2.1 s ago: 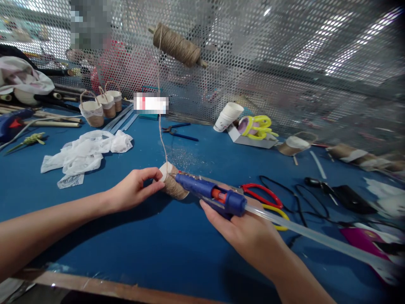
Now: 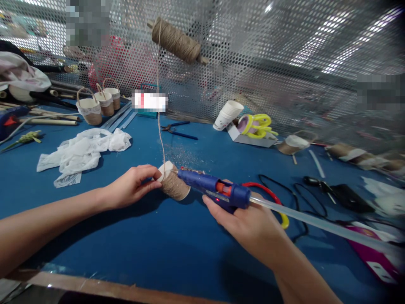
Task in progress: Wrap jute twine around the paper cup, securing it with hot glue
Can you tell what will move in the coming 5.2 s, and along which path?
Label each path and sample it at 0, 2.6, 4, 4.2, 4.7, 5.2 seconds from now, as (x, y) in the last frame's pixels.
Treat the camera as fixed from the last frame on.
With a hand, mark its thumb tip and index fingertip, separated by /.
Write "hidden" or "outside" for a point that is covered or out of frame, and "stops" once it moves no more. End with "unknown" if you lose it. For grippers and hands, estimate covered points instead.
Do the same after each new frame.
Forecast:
blue hot glue gun: hidden (219, 188) (218, 193) (218, 193) (215, 197) (206, 201)

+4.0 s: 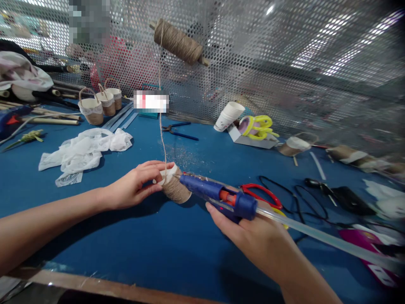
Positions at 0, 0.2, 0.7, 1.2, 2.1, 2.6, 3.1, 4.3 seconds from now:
blue hot glue gun: (219, 193) (219, 194) (215, 198) (207, 202) (217, 193) (215, 196) (219, 185) (219, 183)
right hand: (234, 207)/(207, 203) (227, 206)/(208, 207) (214, 204)/(205, 212) (210, 205)/(201, 215) (221, 202)/(202, 207) (220, 202)/(202, 209) (213, 200)/(204, 205) (214, 196)/(205, 198)

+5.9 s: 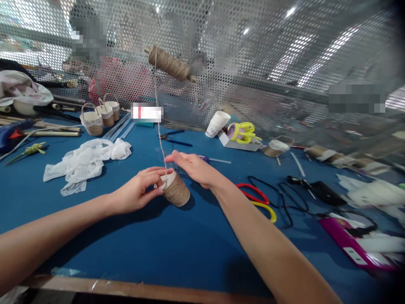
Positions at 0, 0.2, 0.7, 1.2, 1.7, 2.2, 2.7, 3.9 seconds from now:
twine-wrapped paper cup: (175, 188) (176, 190) (179, 196) (182, 198) (180, 197) (172, 198) (168, 198) (179, 189)
jute twine strand: (159, 138) (168, 138) (181, 134) (180, 136) (178, 135) (170, 138) (167, 139) (155, 143)
left hand: (163, 190)/(159, 194) (163, 189)/(159, 193) (165, 192)/(162, 196) (165, 195)/(164, 200) (167, 205)/(167, 201) (173, 199)/(168, 196) (168, 194)/(164, 197) (166, 194)/(163, 198)

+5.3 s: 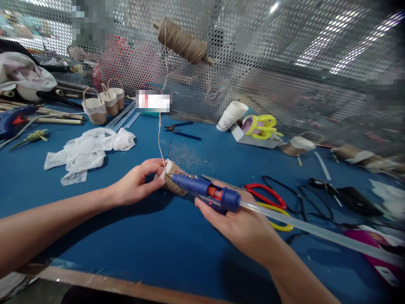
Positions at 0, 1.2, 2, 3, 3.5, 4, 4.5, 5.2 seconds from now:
blue hot glue gun: (206, 190) (211, 186) (213, 188) (216, 182) (217, 179) (218, 180) stops

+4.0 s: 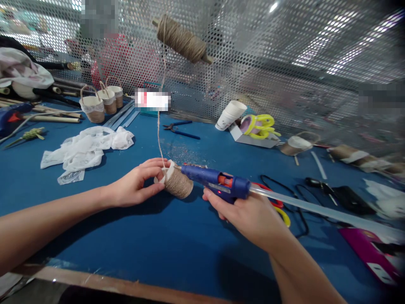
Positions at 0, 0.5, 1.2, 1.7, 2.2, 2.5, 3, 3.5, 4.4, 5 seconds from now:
blue hot glue gun: (216, 179) (216, 182) (216, 182) (217, 186) (217, 187) (218, 188) (217, 185) (211, 195) (216, 178) (216, 172)
right hand: (208, 192)/(207, 201) (208, 194)/(208, 205) (209, 195)/(207, 203) (207, 194)/(209, 202) (207, 197)/(209, 203) (208, 196)/(210, 205) (208, 196)/(209, 203) (206, 200)/(204, 212) (208, 189)/(209, 201) (206, 182)/(210, 192)

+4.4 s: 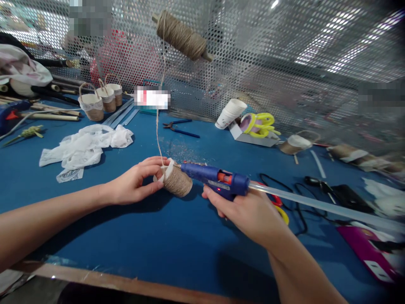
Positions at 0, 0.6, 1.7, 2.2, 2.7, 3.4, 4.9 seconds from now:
blue hot glue gun: (215, 177) (216, 171) (204, 155) stops
twine-wrapped paper cup: (177, 179) (177, 179) (178, 186) (181, 190) (184, 196) (185, 197) (172, 198)
jute twine strand: (157, 132) (157, 132) (159, 126) (191, 123) (188, 124) (184, 124) (174, 130)
left hand: (163, 183)/(160, 187) (164, 183)/(160, 187) (165, 187)/(160, 191) (166, 190)/(163, 193) (166, 194)/(163, 198) (166, 198)/(165, 198) (165, 192)/(164, 193)
right hand: (206, 187)/(208, 199) (205, 180)/(209, 191) (158, 150)/(157, 153) (183, 160)/(187, 165) (182, 164)/(185, 169) (184, 163)/(186, 172) (170, 178)/(172, 185)

